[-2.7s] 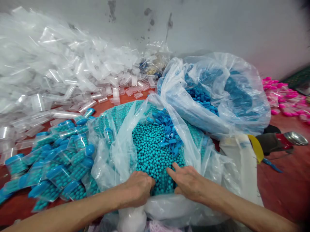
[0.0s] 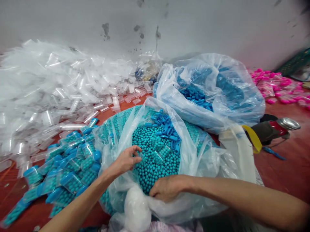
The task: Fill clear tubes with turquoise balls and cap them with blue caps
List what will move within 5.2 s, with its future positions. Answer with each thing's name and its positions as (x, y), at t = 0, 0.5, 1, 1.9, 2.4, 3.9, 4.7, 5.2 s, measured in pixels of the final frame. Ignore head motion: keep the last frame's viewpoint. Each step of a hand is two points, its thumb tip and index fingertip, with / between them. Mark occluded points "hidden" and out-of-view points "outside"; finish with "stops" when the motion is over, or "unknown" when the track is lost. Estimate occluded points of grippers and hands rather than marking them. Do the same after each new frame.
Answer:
clear tube of turquoise balls: hidden (139, 159) (147, 168) (151, 167) (151, 167) (154, 163) (150, 163) (138, 167)
blue cap: hidden hidden hidden hidden hidden (153, 157) (149, 154) (137, 158)
left hand: (142, 159)/(142, 152) (145, 157)/(144, 150) (144, 177)/(146, 174) (154, 166)/(154, 159) (152, 165)/(157, 161) (152, 162)/(155, 153) (155, 158)/(155, 150) (137, 161)/(138, 152)
right hand: (158, 198)/(157, 207) (155, 198)/(147, 204) (160, 181)/(152, 163) (157, 158)/(152, 158) (160, 157)/(156, 161) (157, 165)/(154, 158) (146, 176)/(148, 143) (143, 177)/(141, 147)

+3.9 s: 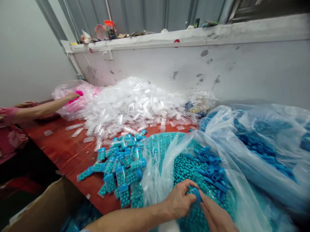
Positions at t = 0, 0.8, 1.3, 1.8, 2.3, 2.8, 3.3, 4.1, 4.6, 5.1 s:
clear tube of turquoise balls: (195, 202) (194, 199) (181, 195) hidden hidden hidden hidden hidden hidden hidden
blue cap: (195, 194) (195, 189) (181, 185) hidden hidden hidden hidden hidden hidden hidden
clear tube of turquoise balls: hidden hidden hidden (203, 198) (191, 191) (194, 194) (191, 195) (201, 202) (200, 206) (201, 209)
blue cap: hidden hidden hidden hidden hidden hidden (225, 186) (203, 193) (204, 198) (206, 201)
left hand: (196, 200)/(199, 191) (205, 197)/(203, 187) (183, 188)/(182, 179) unknown
right hand: (199, 208)/(193, 195) (186, 212)/(194, 175) (184, 211)/(187, 176) (214, 197)/(213, 201) (201, 199)/(199, 201) (205, 197)/(202, 205) (225, 194)/(220, 190) (209, 194)/(210, 198) (211, 204)/(214, 209) (213, 213)/(212, 216)

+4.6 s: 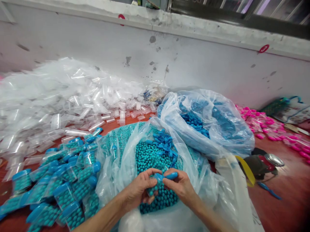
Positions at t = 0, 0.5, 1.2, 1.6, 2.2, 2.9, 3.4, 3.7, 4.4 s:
clear tube of turquoise balls: (154, 186) (154, 189) (152, 189) (154, 185) (154, 185) (152, 181) (155, 173) (155, 176) hidden
blue cap: (158, 177) (159, 179) (155, 182) (157, 179) (157, 178) (155, 174) (155, 164) (155, 167) hidden
left hand: (159, 179)/(161, 174) (156, 181)/(162, 178) (158, 187)/(159, 178) (158, 187)/(159, 170) (158, 185)/(160, 174) (158, 177)/(157, 171) (161, 168)/(159, 157) (163, 169)/(162, 165) (84, 160)/(81, 149)
right hand: (163, 179)/(166, 182) (164, 186)/(164, 188) (163, 198)/(160, 196) (162, 185)/(168, 197) (164, 186)/(160, 189) (163, 177)/(160, 178) (150, 194)/(156, 156) (150, 189)/(153, 158) (169, 169)/(169, 168)

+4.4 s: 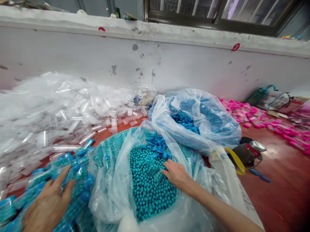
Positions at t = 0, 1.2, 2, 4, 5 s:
clear tube of turquoise balls: (156, 171) (150, 182) (150, 185) (149, 184) (149, 188)
blue cap: hidden (161, 161) (150, 177) (149, 174) (147, 176)
left hand: (73, 176)/(69, 165) (154, 179)/(153, 176) (153, 179)/(152, 172) (153, 179)/(149, 165) (149, 179)/(150, 171)
right hand: (164, 171)/(164, 170) (159, 165)/(160, 163) (156, 180)/(154, 185) (146, 208)/(149, 164) (143, 201)/(148, 169)

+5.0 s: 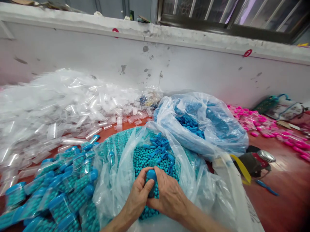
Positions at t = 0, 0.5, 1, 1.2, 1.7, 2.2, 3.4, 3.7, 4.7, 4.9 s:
clear tube of turquoise balls: (152, 187) (142, 186) hidden hidden hidden hidden hidden hidden hidden hidden
blue cap: (151, 175) (141, 176) hidden hidden hidden hidden hidden hidden hidden hidden
clear tube of turquoise balls: hidden hidden (155, 169) (152, 175) (150, 182) (149, 180) (150, 182) (149, 182) (149, 187) (149, 185)
blue cap: hidden hidden hidden hidden (165, 155) (158, 171) (152, 175) (151, 174) (151, 180) (150, 177)
left hand: (153, 178)/(154, 170) (142, 178)/(142, 172) (115, 176)/(116, 165) (149, 180)/(151, 170) (153, 177)/(152, 175) (152, 179)/(150, 174) (153, 178)/(151, 168) (152, 178)/(150, 167) (153, 180)/(152, 175) (153, 178)/(150, 170)
right hand: (146, 199)/(152, 168) (142, 202)/(146, 169) (160, 174)/(161, 172) (159, 177)/(158, 176) (167, 159)/(166, 161) (159, 172)/(162, 171) (156, 175)/(154, 184) (156, 175)/(158, 188) (158, 179)/(153, 167) (154, 179)/(151, 166)

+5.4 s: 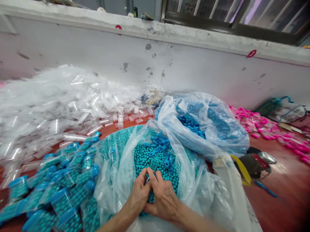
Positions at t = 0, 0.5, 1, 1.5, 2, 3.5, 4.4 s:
clear tube of turquoise balls: hidden (155, 164) (152, 163) (152, 171) (151, 168) (152, 178) (150, 182)
blue cap: hidden hidden hidden (160, 168) (161, 162) (154, 170) (152, 172)
left hand: (157, 178)/(154, 178) (86, 169)/(86, 160) (151, 167)/(149, 161) (153, 176)/(149, 170) (150, 167)/(148, 168) (156, 172)/(153, 163) (152, 177)/(151, 167)
right hand: (143, 205)/(146, 169) (168, 164)/(164, 162) (160, 161)/(158, 158) (161, 171)/(159, 166) (163, 167)/(160, 160) (159, 171)/(156, 178) (149, 195)/(151, 166)

